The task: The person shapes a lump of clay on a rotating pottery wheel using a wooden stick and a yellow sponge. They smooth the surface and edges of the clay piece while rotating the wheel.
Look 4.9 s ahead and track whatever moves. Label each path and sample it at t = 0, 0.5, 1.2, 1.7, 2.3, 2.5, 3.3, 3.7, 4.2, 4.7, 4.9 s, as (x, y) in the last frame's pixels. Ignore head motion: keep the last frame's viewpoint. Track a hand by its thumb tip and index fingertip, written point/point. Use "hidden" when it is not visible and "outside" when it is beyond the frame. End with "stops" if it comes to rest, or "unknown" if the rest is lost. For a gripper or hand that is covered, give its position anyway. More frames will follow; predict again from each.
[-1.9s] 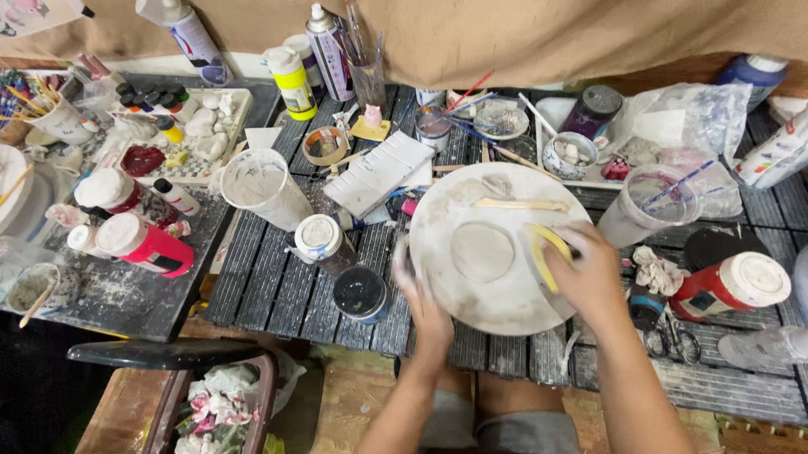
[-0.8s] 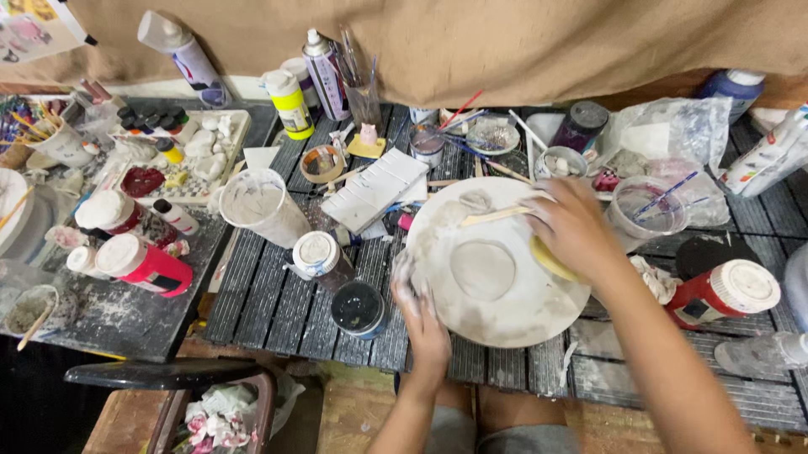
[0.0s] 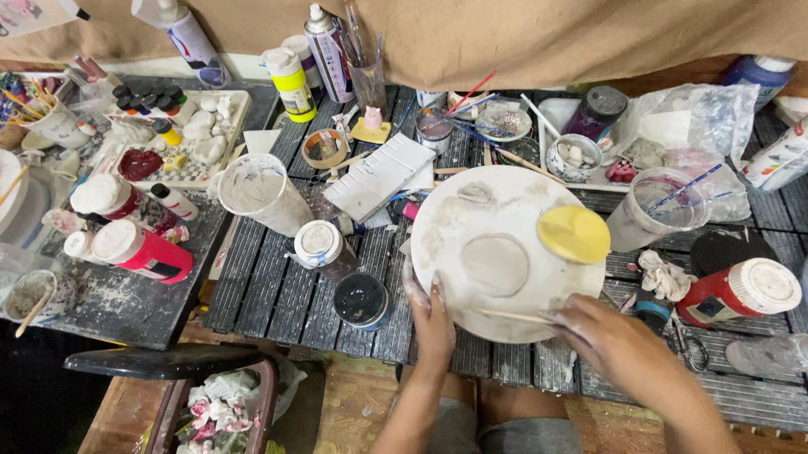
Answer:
wooden sculpting stick: (524, 318) (494, 321) (520, 314) (536, 321) (560, 314) (560, 314) (558, 275) (562, 279) (549, 287) (520, 211) (516, 215)
left hand: (438, 281)/(414, 256) (445, 296)/(414, 272) (445, 294)/(415, 270) (437, 291)/(410, 266) (434, 284)/(410, 255) (435, 284)/(409, 254) (432, 278)/(410, 250) (431, 279)/(409, 248) (435, 281)/(409, 255) (431, 276)/(408, 249) (426, 274)/(406, 247)
right hand: (564, 336)/(553, 314) (516, 346)/(506, 319) (536, 339)/(524, 319) (555, 337)/(533, 315) (581, 318)/(550, 306) (585, 314)/(556, 305) (585, 281)/(563, 275) (587, 286)/(563, 281) (577, 293)/(556, 282) (538, 212)/(524, 205) (535, 210)/(521, 208)

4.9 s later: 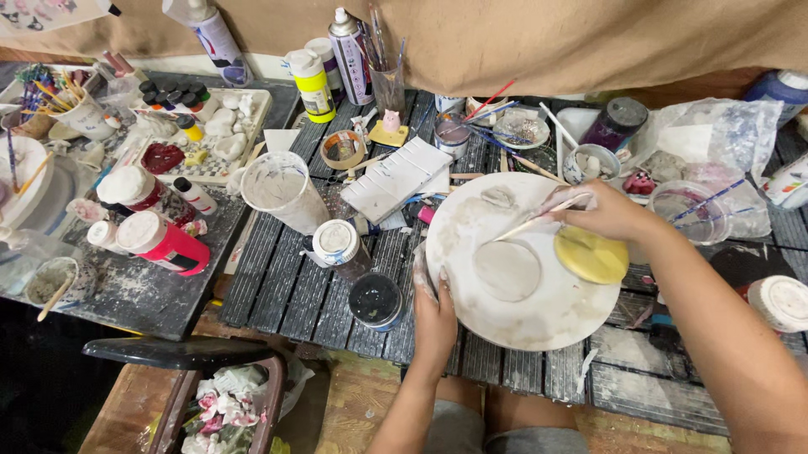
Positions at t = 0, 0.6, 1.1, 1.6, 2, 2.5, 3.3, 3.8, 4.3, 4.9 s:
wooden sculpting stick: (538, 219) (505, 219) (525, 180) (544, 281) (548, 283) (552, 290) (538, 285) (557, 286) (561, 276) (620, 287)
left hand: (443, 275)/(423, 247) (442, 273)/(425, 247) (451, 283)/(430, 247) (467, 301)/(458, 263) (485, 319)/(464, 279) (509, 331)/(478, 297) (465, 296)/(440, 268) (465, 298)/(437, 273) (466, 305)/(439, 279) (458, 296)/(437, 268)
right hand: (553, 217)/(539, 214) (526, 218)/(511, 215) (533, 185)/(522, 184) (564, 339)/(569, 330) (550, 346)/(551, 339) (541, 335)/(545, 327) (551, 332)/(562, 342) (550, 323)/(550, 315) (554, 324)/(557, 313) (616, 329)/(614, 318)

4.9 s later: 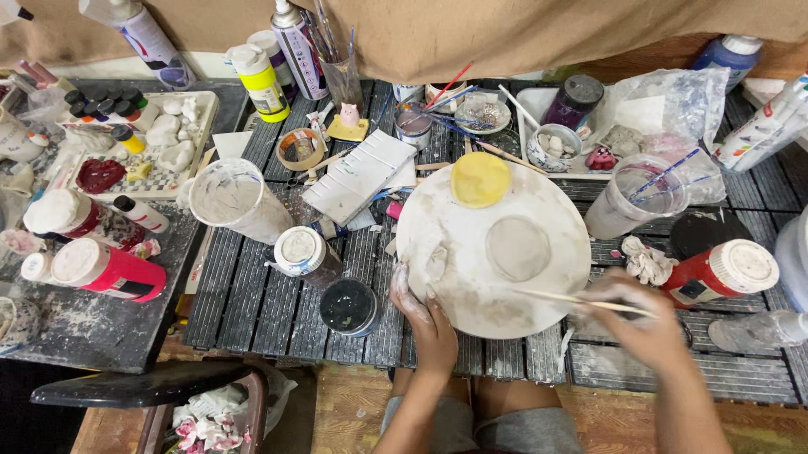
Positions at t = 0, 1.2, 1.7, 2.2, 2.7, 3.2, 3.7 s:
yellow round sponge: (480, 179) (480, 179) (528, 199) (548, 213) (588, 263) (576, 234) (499, 204)
wooden sculpting stick: (581, 301) (582, 283) (582, 283) (582, 283) (582, 283) (589, 221) hidden
left hand: (429, 294)/(405, 269) (461, 304)/(462, 265) (454, 297)/(457, 251) (473, 278)/(472, 235) (476, 270)/(471, 229) (457, 254)/(452, 221) (431, 244)/(422, 204)
right hand: (585, 309)/(582, 299) (579, 231)/(576, 210) (524, 212)/(521, 169) (541, 240)/(537, 187) (562, 280)/(566, 243) (559, 252)/(562, 215) (496, 213)/(479, 199)

